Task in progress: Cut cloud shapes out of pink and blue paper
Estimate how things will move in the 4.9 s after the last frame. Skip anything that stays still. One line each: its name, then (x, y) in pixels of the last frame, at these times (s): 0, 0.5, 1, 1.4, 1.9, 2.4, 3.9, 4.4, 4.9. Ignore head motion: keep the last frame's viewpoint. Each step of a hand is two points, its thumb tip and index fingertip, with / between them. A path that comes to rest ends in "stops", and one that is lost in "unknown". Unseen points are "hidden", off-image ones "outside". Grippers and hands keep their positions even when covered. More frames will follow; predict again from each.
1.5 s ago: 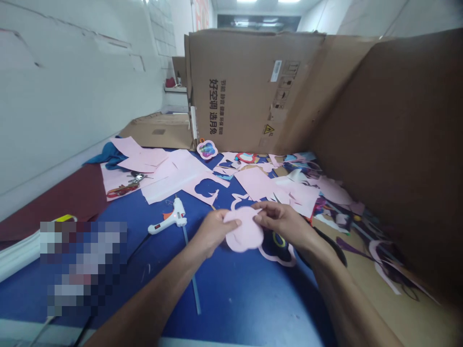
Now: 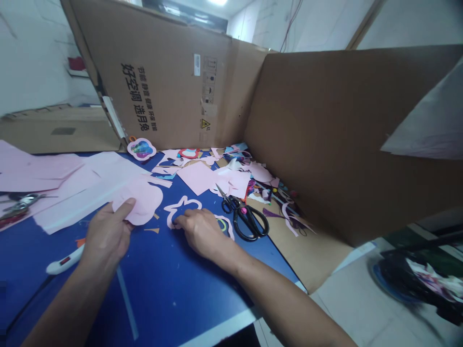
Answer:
solid pink cloud cutout: (141, 200) (141, 201) (172, 224) (174, 229) (160, 208) (148, 204) (180, 226) stops
pink cloud outline ring: (223, 229) (223, 229) (223, 229) (223, 229) (223, 229) (218, 231) (186, 225) (182, 224) (182, 222)
left hand: (137, 200)/(137, 191) (137, 201)/(136, 192) (177, 217)/(174, 212) (180, 219)/(174, 221) (157, 205)/(153, 205) (142, 200)/(141, 198) (182, 216)/(180, 217) (180, 222)/(178, 214) (177, 215)/(177, 213)
right hand: (184, 226)/(178, 228) (185, 226)/(178, 228) (176, 212)/(179, 198) (177, 220)/(174, 205) (214, 190)/(211, 177) (218, 220)/(209, 212) (193, 207)/(184, 202) (200, 200)/(196, 189) (189, 212)/(192, 211)

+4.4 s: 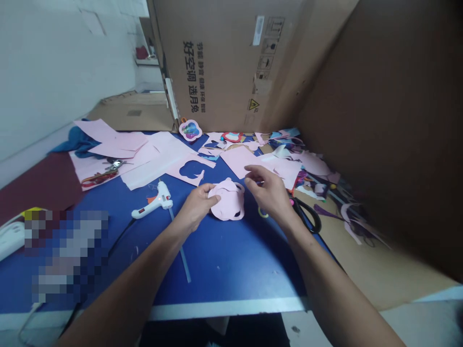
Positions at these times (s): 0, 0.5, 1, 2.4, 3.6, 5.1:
solid pink cloud cutout: (227, 201) (226, 199) (227, 197) (208, 183) (191, 172) (224, 194)
pink cloud outline ring: (227, 199) (227, 197) (227, 196) (229, 225) (221, 241) (221, 241)
pink outline with pointed ears: (230, 190) (230, 190) (230, 190) (230, 190) (231, 195) (292, 205)
left hand: (225, 197)/(223, 189) (224, 190)/(222, 188) (220, 186)/(219, 192) (200, 181)/(199, 177) (184, 172)/(180, 167) (225, 193)/(221, 188)
right hand: (246, 179)/(242, 168) (235, 189)/(236, 189) (238, 183)/(241, 186) (229, 207)/(234, 210) (249, 190)/(247, 193) (231, 189)/(236, 192)

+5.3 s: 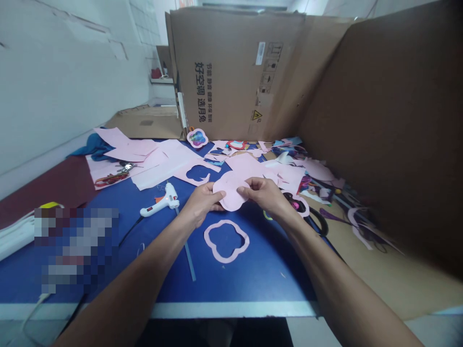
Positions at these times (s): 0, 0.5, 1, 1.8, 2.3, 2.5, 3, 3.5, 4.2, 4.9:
solid pink cloud cutout: (231, 191) (230, 188) (220, 183) (219, 187) (230, 206) stops
pink cloud outline ring: (226, 241) (226, 241) (226, 241) (233, 232) (234, 232) (231, 225) (230, 206) (230, 204) (242, 227) (234, 232)
left hand: (230, 193)/(227, 189) (231, 195)/(228, 188) (219, 184)/(216, 183) (219, 186)/(216, 185) (225, 189)/(222, 186) (233, 186)/(234, 199) (226, 187)/(223, 190) (227, 189)/(225, 192) (220, 183)/(218, 187) (221, 202)/(228, 203)
right hand: (237, 190)/(243, 193) (235, 188)/(244, 190) (238, 202)/(241, 199) (245, 230)/(241, 222) (249, 229)/(241, 217) (245, 225)/(242, 212) (236, 200)/(242, 202) (236, 197)/(243, 198) (240, 213)/(245, 212) (236, 199)/(231, 200)

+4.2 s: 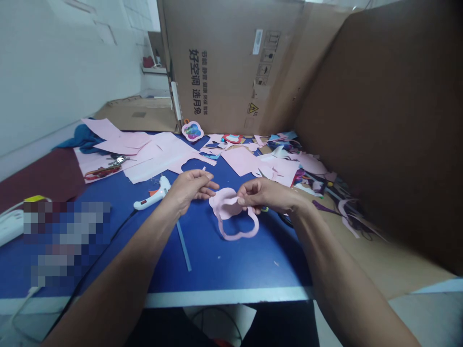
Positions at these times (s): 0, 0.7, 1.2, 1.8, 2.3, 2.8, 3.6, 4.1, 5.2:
pink cloud outline ring: (237, 219) (228, 224) stops
crumpled white scrap: (279, 151) (279, 151) (279, 151) (275, 136) (267, 157) (230, 191) (264, 176) (304, 182) (302, 189)
left hand: (215, 176)/(213, 179) (216, 195)/(223, 196) (216, 194)/(221, 195) (216, 196)/(222, 199) (216, 196)/(222, 198) (228, 184)/(224, 187) (221, 188)/(224, 189) (219, 192)/(223, 195) (218, 192)/(222, 196)
right hand: (234, 204)/(240, 204) (230, 192)/(226, 193) (254, 165)/(252, 160) (275, 135)/(276, 135) (270, 144)/(268, 146) (231, 178)/(232, 176) (269, 173)/(266, 173) (315, 178)/(310, 175) (306, 158)/(310, 155)

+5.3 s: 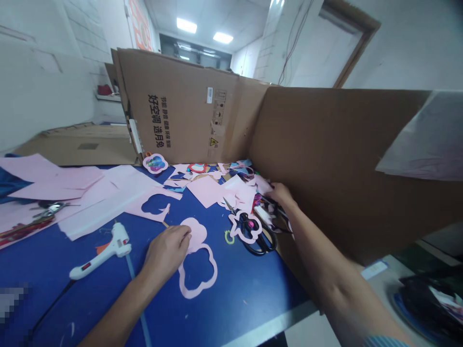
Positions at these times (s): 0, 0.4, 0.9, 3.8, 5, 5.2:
rounded pink paper scrap: (263, 185) (275, 178) (274, 187) hidden hidden hidden
red-backed picture cutout: (198, 169) (198, 169) (198, 169) (198, 169) (202, 158) (185, 172)
left hand: (186, 234)/(191, 237) (187, 234)/(191, 237) (187, 235)/(191, 237) (188, 243)/(192, 248) stops
right hand: (265, 187)/(267, 184) (273, 183)/(275, 182) (275, 179)/(279, 177) unknown

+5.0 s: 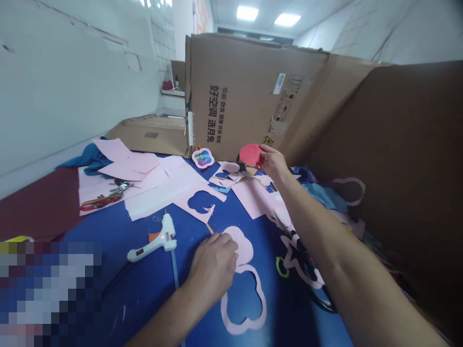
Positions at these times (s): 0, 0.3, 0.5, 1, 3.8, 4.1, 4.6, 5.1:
red-backed picture cutout: (251, 155) (231, 167) stops
square pink paper sheet: (253, 197) (253, 197) (253, 197) (252, 193) (254, 184) stops
pale pink paper sheet: (282, 207) (282, 207) (282, 207) (282, 207) hidden (337, 169) (273, 180) (273, 180)
left hand: (232, 252)/(235, 259) (232, 251)/(235, 260) (233, 251)/(236, 258) (234, 246)/(236, 250) (237, 259)/(235, 263) (233, 251)/(236, 255) (235, 246)/(236, 251) (237, 245)/(235, 246)
right hand: (257, 153)/(256, 146) (254, 160)/(255, 151) (254, 193)/(255, 178) (249, 208)/(252, 201) unknown

